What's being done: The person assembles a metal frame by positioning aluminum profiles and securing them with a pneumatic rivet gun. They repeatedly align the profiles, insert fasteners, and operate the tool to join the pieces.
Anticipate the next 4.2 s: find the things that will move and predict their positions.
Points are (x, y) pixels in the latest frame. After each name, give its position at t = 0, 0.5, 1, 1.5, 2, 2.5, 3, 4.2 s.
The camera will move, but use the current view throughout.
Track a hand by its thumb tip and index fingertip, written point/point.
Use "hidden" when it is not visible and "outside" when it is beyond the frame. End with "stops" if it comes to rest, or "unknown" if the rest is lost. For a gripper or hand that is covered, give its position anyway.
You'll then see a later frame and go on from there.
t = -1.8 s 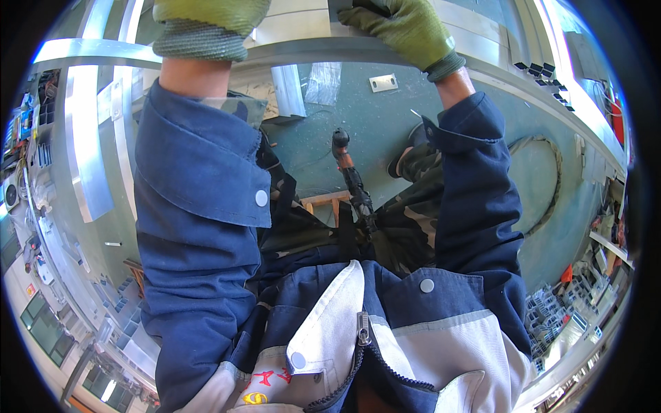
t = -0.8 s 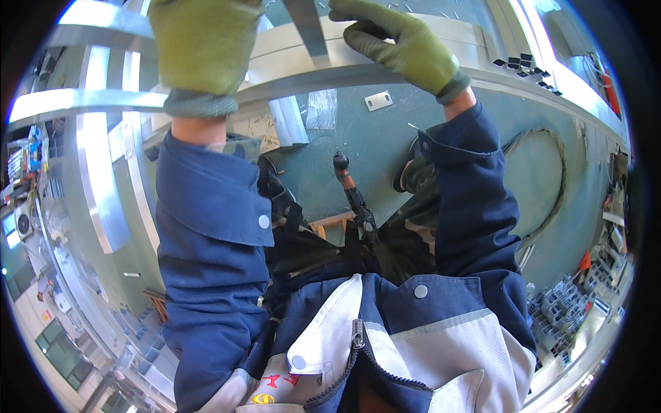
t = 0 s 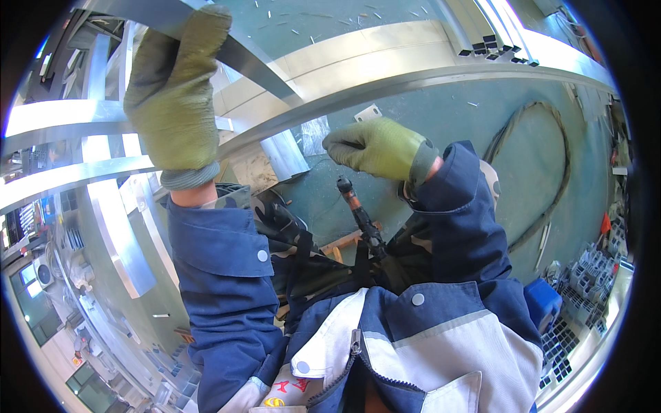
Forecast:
handheld welding gun: (352, 201) (352, 201) (352, 201) (355, 198) (353, 203) (359, 180) (443, 162) (405, 120)
square aluminum tube: (212, 41) (216, 44) (231, 51) (246, 52) (226, 14) (211, 0) (207, 13) (186, 19)
left hand: (211, 22)/outside (209, 18)/outside (211, 17)/outside (225, 41)/(210, 20) (248, 24)/(226, 1) (247, 24)/(224, 1) (234, 26)/(214, 5) (216, 33)/(189, 9)
right hand: (336, 151)/(332, 144) (329, 150)/(327, 139) (333, 155)/(332, 146) (348, 207)/(362, 203) (349, 212)/(354, 211) (361, 191)/(357, 191) (473, 178)/(440, 162) (405, 126)/(382, 125)

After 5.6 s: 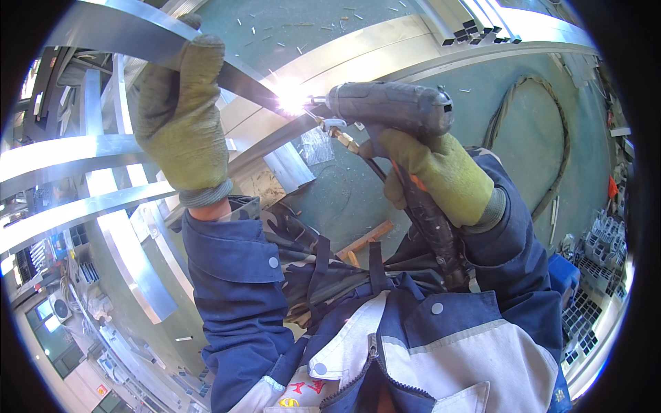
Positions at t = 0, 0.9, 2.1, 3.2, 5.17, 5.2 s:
handheld welding gun: (398, 126) (407, 148) (270, 197) (269, 197) (404, 169) (405, 170)
square aluminum tube: (176, 46) (179, 47) (150, 61) (155, 65) (143, 47) (143, 47)
left hand: (210, 53)/(187, 38) (215, 53)/(196, 36) (260, 40)/(255, 25) (260, 40)/(259, 23) (388, 258)/(383, 257) (395, 257)/(390, 257)
right hand: (386, 135)/(367, 125) (404, 163)/(385, 153) (303, 229)/(293, 156) (302, 234)/(297, 162) (402, 188)/(407, 165) (406, 187)/(410, 163)

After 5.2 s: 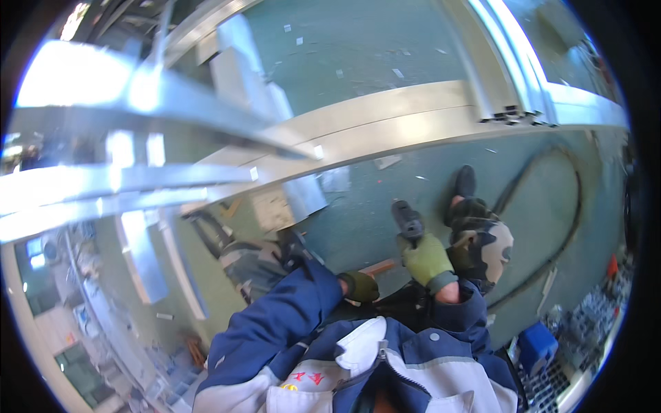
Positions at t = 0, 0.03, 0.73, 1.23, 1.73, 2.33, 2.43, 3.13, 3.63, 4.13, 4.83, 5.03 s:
handheld welding gun: (409, 223) (410, 224) (438, 202) (426, 206) (416, 209) (439, 221) stops
large bundle of aluminum tubes: (483, 57) (483, 57) (483, 57) (442, 32) (452, 36) (453, 35) (452, 33) (462, 30) (535, 44) (574, 102) (556, 96) (559, 92)
left hand: (375, 296)/(371, 293) (382, 297)/(377, 295) (468, 67)/(443, 66) (447, 27)/(424, 34) (451, 15)/(440, 24) (432, 1)/(439, 15) (432, 2)/(438, 17) (468, 11)/(452, 13) (538, 112)/(507, 39) (517, 184)/(512, 134) (515, 172)/(513, 136) (508, 171)/(508, 140)
right hand: (403, 240)/(414, 218) (407, 240)/(417, 216) (439, 212)/(441, 203) (427, 220)/(433, 204) (417, 226)/(421, 222) (540, 66)/(530, 54) (513, 29)/(508, 20) outside (544, 57)/(546, 22) (567, 137)/(581, 95) (533, 155)/(553, 101) (518, 161)/(538, 111)

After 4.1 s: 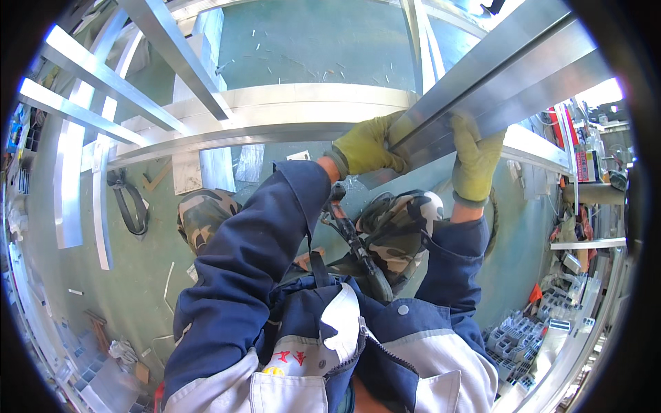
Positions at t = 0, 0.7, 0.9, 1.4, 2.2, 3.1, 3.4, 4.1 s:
large bundle of aluminum tubes: (470, 103) (456, 101) (461, 100) (447, 104) (474, 124) (377, 11) outside (380, 39)
left hand: (407, 171)/(408, 131) (407, 162)/(409, 134) (401, 162)/(404, 137) (379, 176)/(390, 137) (402, 177)/(405, 114) (375, 130)/(374, 115) (356, 29)/(370, 8) outside
right hand: (449, 118)/(477, 95) (419, 138)/(451, 106) (405, 146)/(436, 114) (393, 157)/(418, 122) (399, 158)/(404, 141) (359, 127)/(437, 62) (383, 50)/outside outside

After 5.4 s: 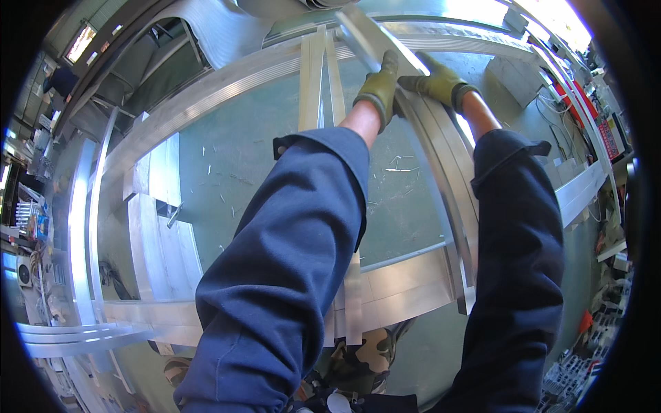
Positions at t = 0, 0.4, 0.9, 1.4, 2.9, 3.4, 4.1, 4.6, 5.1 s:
large bundle of aluminum tubes: (434, 134) (421, 136) (415, 146) stops
small bundle of aluminum tubes: (322, 114) (322, 114) (320, 183) (229, 168) (233, 159) (237, 146) (38, 286) hidden (63, 379)
left hand: (387, 53)/(397, 75) (396, 72)/(380, 80) (320, 152)/(332, 141) (241, 27)/outside (272, 176)/(254, 139) (282, 171)/(262, 130) (135, 167)/(113, 78) unknown
right hand: (397, 83)/(417, 56) (409, 84)/(432, 76) (322, 117)/(334, 137) outside (223, 181)/(241, 153) (234, 173)/(251, 144) (122, 143)/(144, 83) unknown

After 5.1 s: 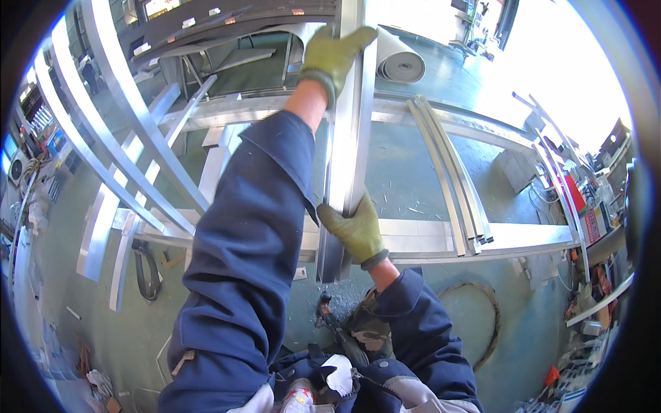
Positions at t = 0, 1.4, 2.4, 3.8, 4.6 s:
small bundle of aluminum tubes: (349, 129) (304, 192) stops
square aluminum tube: hidden (395, 131) (275, 178) (267, 196) (269, 199)
left hand: (372, 32)/(334, 28) (293, 270)/(296, 259) (272, 231)/(276, 214) stops
right hand: (321, 206)/(337, 189) (376, 163)/(376, 159) (256, 207)/(261, 196) (259, 203)/(265, 197) (263, 205)/(261, 199)

